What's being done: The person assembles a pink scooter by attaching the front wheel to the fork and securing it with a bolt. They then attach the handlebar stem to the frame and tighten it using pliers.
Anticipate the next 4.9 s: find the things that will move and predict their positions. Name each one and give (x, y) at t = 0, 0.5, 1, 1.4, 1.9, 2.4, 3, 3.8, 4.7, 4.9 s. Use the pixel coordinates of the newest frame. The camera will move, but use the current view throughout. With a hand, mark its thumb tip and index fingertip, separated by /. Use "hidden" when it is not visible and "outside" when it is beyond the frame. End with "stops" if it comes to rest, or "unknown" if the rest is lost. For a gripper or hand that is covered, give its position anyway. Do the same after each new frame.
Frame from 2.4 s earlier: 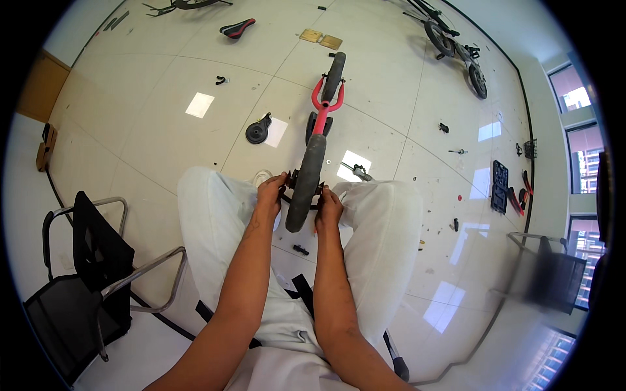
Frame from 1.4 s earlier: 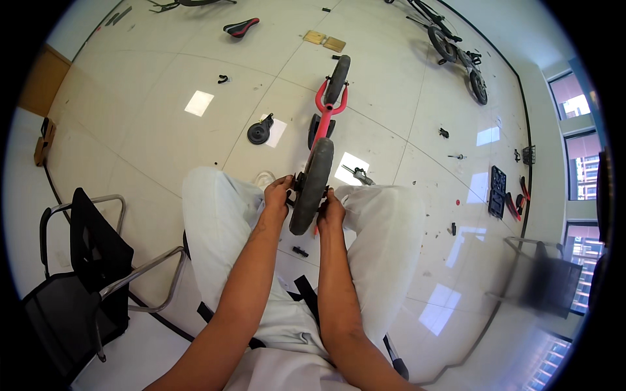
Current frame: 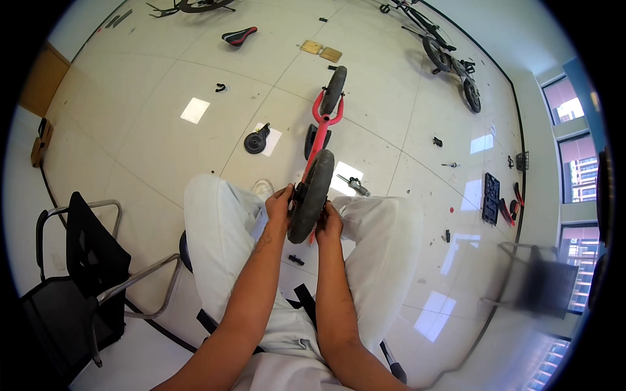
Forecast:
pink scooter frame with black wheels: (316, 151) (318, 152) (319, 148) (318, 150) (319, 150) (318, 151) (317, 154) (306, 157) (310, 160) (306, 165)
left hand: (291, 186)/(293, 187) (293, 187)/(296, 187) (291, 185)/(292, 186) (290, 187)/(292, 188) (293, 188)/(294, 189) (292, 189)/(293, 188) (283, 190)/(287, 189) (292, 190)/(292, 185) (281, 195)/(278, 192) (275, 200)/(270, 195)
right hand: (328, 201)/(324, 201) (329, 200)/(326, 201) (329, 202)/(324, 199) (328, 202)/(323, 206) (330, 205)/(326, 201) (329, 204)/(324, 203) (340, 201)/(338, 199) (361, 177)/(363, 171) (379, 265)/(381, 268) (371, 260)/(375, 263)

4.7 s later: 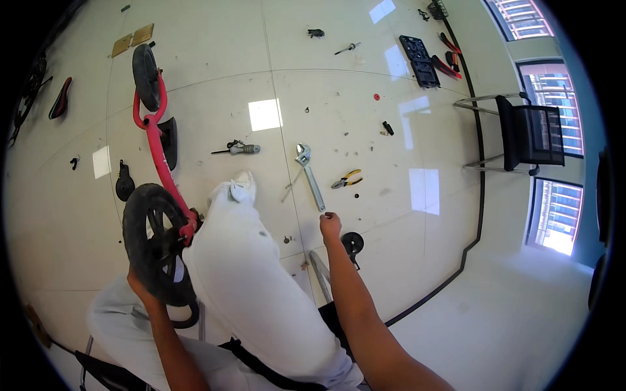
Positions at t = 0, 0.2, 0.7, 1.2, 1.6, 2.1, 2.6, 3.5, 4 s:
pink scooter frame with black wheels: (163, 176) (168, 180) (163, 187) (166, 179) (165, 165) (111, 257) (98, 250) (138, 212) (141, 211)
yellow-handled pliers: (347, 180) (347, 180) (349, 176) (329, 178) (281, 125) (89, 272) (119, 224) (89, 272) (98, 265)
left hand: (149, 259)/(147, 253) (150, 263)/(145, 260) (156, 276)/(151, 269) (157, 274)/(152, 265) (167, 253)/(165, 242) (144, 295)/(127, 286) (143, 300)/(133, 288) (174, 249)/(170, 240) (179, 246)/(177, 238)
right hand: (322, 215)/(328, 213) (314, 209)/(321, 208) (341, 186)/(350, 179) (320, 187)/(329, 185) (292, 127)/(296, 113) (86, 243)/(99, 213) (111, 222)/(105, 170) (110, 245)/(105, 223) (121, 238)/(117, 216)

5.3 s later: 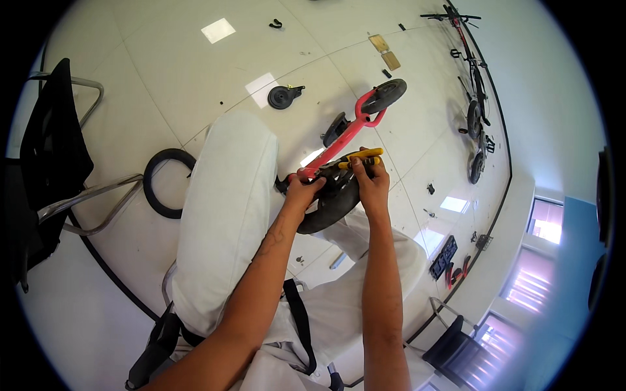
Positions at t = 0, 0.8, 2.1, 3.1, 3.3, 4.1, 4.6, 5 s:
yellow-handled pliers: (356, 159) (361, 158) (362, 160) (391, 162) (401, 180) (368, 157) (345, 171) (339, 175)
left hand: (325, 181)/(316, 178) (316, 179)/(312, 174) (313, 190)/(323, 169) (313, 189)/(314, 172) (308, 191)/(317, 178) (315, 194)/(328, 186) (321, 201)/(331, 187) (322, 200)/(332, 188)
right hand: (356, 161)/(354, 162) (359, 160)/(361, 156) (365, 163)/(364, 159) (399, 168)/(397, 163) (413, 188)/(409, 184) (359, 152)/(382, 149) (351, 175)/(351, 172) (353, 184)/(355, 181)

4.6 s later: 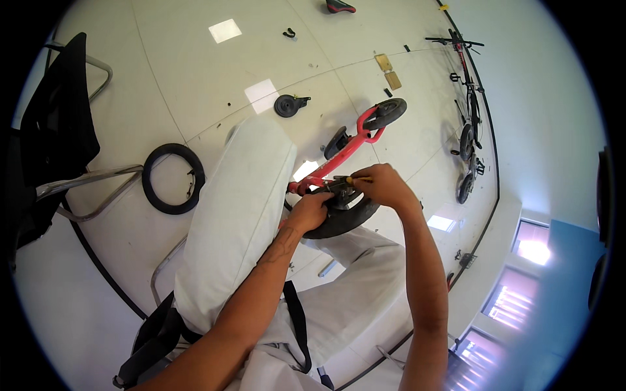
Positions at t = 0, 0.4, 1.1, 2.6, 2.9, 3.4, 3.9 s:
yellow-handled pliers: (350, 181) (344, 184) (347, 180) (348, 170) (352, 174) (353, 178) (334, 163)
left hand: (322, 207)/(332, 196) (323, 207)/(333, 197) (324, 205)/(327, 194) (352, 228)/(346, 210) (355, 224)/(348, 206) (344, 194)/(335, 186) (326, 168)/(324, 157)
right hand: (356, 185)/(355, 182) (357, 193)/(358, 191) (362, 188)/(364, 185) (357, 176)/(364, 175) (361, 180)/(368, 176) (362, 187)/(364, 178) (361, 172)/(359, 165)

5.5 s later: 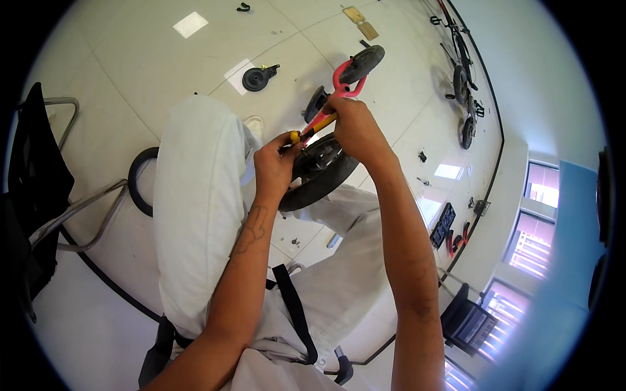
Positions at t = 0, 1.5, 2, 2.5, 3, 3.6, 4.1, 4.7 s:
pink scooter frame with black wheels: (321, 132) (348, 126) (325, 150) (330, 141) (327, 135) (324, 127) (339, 118) (384, 136)
yellow-handled pliers: (308, 132) (318, 145) (328, 139) (322, 135) (328, 149) (321, 147) (313, 148) (363, 154)
left hand: (301, 145)/(296, 137) (305, 154)/(307, 145) (287, 155)/(288, 142) (291, 158)/(297, 149) (291, 156)/(300, 152) (283, 151)/(288, 143) (290, 150)/(294, 140) (328, 184)/(329, 152)
right hand: (342, 122)/(331, 115) (309, 148)/(334, 137) (329, 141)/(342, 123) (339, 124)/(338, 115) (322, 153)/(343, 145) (311, 153)/(332, 130) (308, 170)/(323, 125) (396, 145)/(386, 142)

